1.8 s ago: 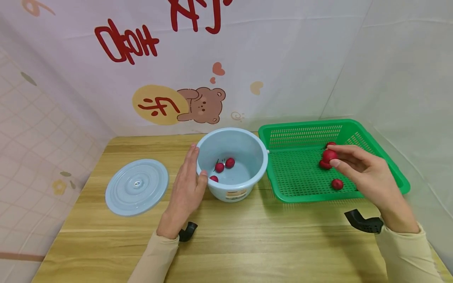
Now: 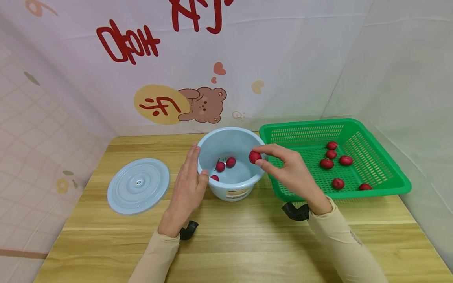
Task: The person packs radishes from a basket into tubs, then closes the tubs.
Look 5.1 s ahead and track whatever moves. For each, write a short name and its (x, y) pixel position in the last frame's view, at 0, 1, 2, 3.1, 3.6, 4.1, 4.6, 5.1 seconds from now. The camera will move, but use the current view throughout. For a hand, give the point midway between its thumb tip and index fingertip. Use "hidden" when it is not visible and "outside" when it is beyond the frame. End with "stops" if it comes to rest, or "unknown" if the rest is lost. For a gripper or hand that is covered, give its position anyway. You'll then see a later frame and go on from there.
red radish: (255, 157) hidden (247, 171) stops
right hand: (257, 159) (251, 168) (319, 145) (328, 152) (327, 157) (326, 162) stops

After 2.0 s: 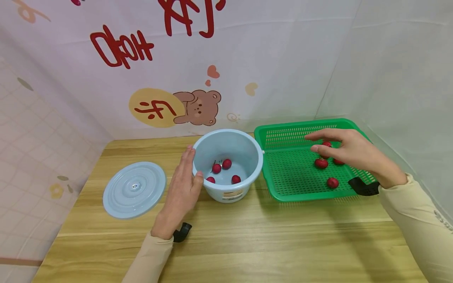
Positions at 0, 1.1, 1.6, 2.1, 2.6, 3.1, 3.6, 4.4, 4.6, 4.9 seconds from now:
red radish: (321, 164) (321, 164) (321, 164) (321, 164) (320, 163) (321, 158) (321, 149) (320, 143) (319, 143) (311, 146)
right hand: (312, 145) (322, 152) (321, 156) (320, 162) (322, 164) (322, 160) (323, 150) (327, 144) (324, 145) (317, 148)

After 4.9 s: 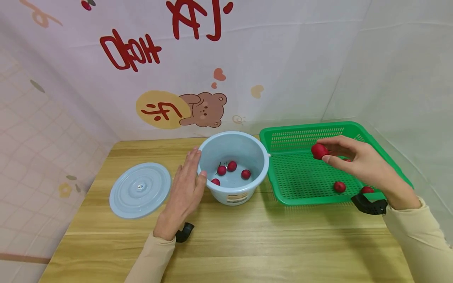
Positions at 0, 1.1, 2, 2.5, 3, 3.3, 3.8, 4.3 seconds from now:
red radish: (319, 150) (273, 161) (243, 166) (239, 176) stops
right hand: (324, 151) (278, 165) (242, 169) (246, 171) (278, 172) (300, 170) (332, 167) (339, 167)

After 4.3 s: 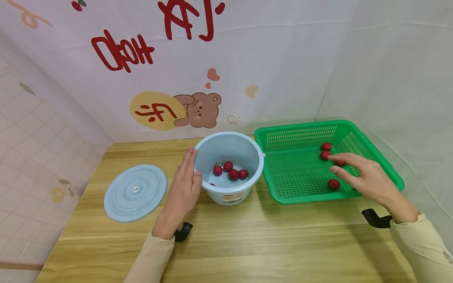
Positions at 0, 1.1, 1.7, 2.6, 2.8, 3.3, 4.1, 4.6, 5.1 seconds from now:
red radish: (333, 184) (333, 184) (333, 184) (332, 180) (330, 176) (329, 174) (328, 173) (319, 172) (294, 175)
right hand: (333, 165) (331, 174) (331, 180) (331, 182) (330, 179) (331, 175) (330, 174) (323, 176) (298, 178)

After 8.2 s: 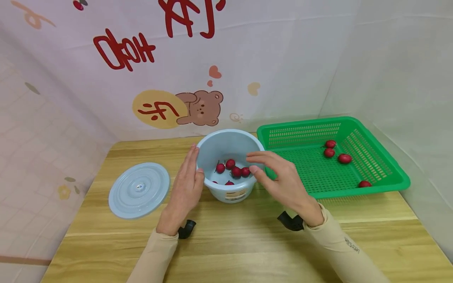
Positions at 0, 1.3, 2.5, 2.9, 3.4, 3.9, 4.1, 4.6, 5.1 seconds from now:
right hand: (249, 167) (346, 157) (348, 167) (345, 173) (347, 164) (349, 171) (349, 173) (348, 179) (348, 179)

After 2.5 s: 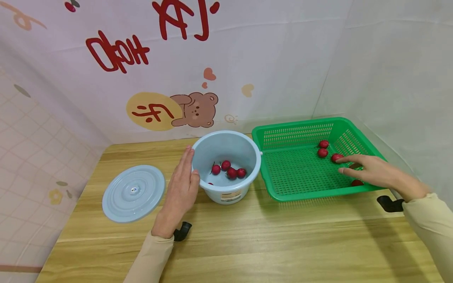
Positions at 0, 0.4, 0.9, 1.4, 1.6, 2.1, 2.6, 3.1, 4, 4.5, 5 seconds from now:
red radish: (357, 183) (357, 183) (357, 183) (357, 183) (357, 183) (357, 183) (357, 183) (345, 183) (337, 171) (332, 163) (325, 158)
right hand: (340, 167) (338, 172) (340, 164) (342, 170) (341, 172) (341, 178) (341, 178) (343, 186) (341, 170) (340, 163) (337, 158)

